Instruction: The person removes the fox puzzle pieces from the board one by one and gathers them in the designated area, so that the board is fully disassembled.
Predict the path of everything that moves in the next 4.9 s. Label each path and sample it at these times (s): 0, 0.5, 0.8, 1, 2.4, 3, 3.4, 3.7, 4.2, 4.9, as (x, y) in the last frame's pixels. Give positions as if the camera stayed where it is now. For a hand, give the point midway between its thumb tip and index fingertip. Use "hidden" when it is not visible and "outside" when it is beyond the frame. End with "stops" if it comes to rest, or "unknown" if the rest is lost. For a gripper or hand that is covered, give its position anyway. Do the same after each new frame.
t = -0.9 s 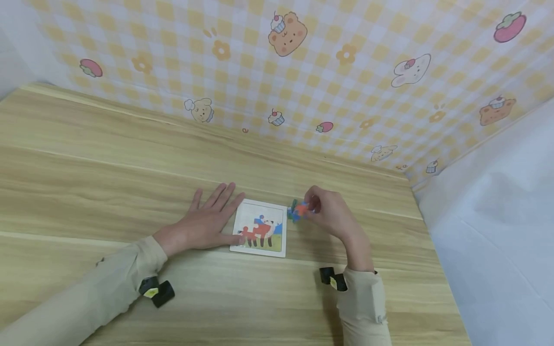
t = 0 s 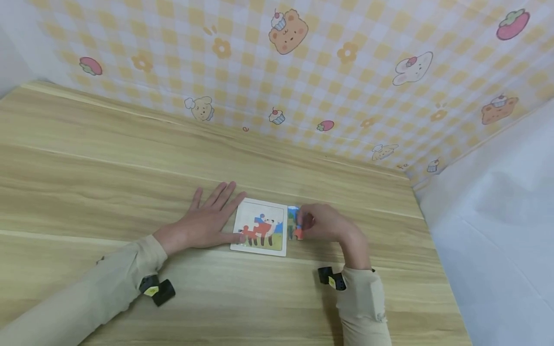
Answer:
right hand: (300, 233) (298, 233) (298, 233) (298, 233) (274, 225) (264, 228) stops

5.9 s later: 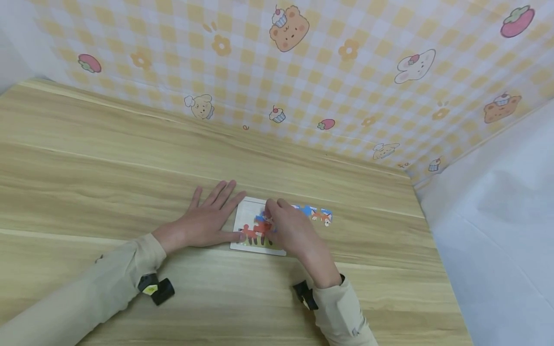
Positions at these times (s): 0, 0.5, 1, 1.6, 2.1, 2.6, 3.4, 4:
puzzle piece with orange fox body: (261, 224) (262, 224) (262, 223) (277, 219) (295, 218) (307, 223) (310, 229) (308, 230)
right hand: (262, 228) (262, 228) (263, 227) (280, 220) (295, 222) (311, 224) (315, 233) (313, 234)

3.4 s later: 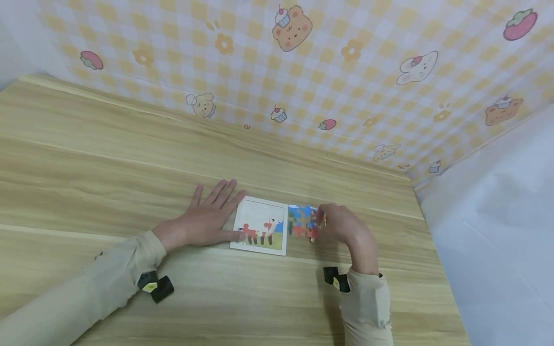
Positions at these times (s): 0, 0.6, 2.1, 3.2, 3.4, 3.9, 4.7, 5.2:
right hand: (315, 233) (314, 235) (289, 222) (280, 229) (280, 227) (278, 230) (280, 227) (288, 224)

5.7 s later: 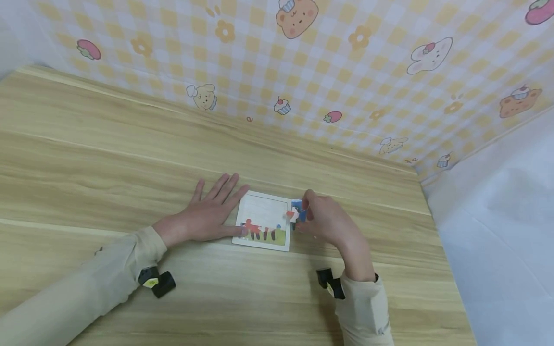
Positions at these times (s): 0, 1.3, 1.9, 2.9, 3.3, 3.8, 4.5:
puzzle piece with white fox chest and blue sky: (297, 214) (331, 216) (332, 222) (334, 226) stops
right hand: (298, 220) (335, 220) (335, 227) stops

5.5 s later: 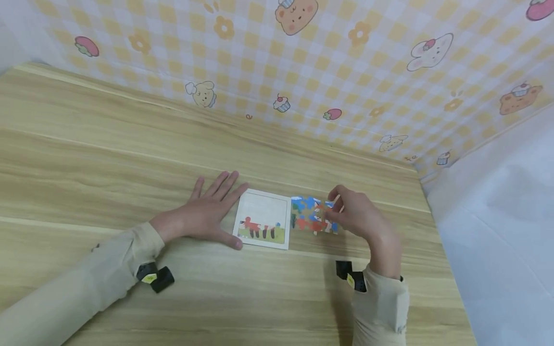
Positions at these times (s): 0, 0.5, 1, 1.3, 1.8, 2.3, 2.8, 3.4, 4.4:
right hand: (324, 209) (293, 213) (259, 219) (253, 227) (253, 232) (254, 231) (253, 231) (251, 230) (254, 226)

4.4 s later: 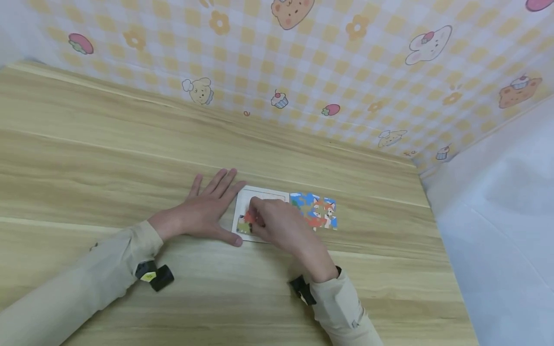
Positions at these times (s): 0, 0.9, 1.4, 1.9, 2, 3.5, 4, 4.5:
puzzle piece with fox hind leg and grass: (247, 222) (284, 212) (300, 210) (306, 216) (307, 219) (297, 237) stops
right hand: (252, 223) (291, 211) (305, 211) (310, 217) (310, 220) (301, 239) stops

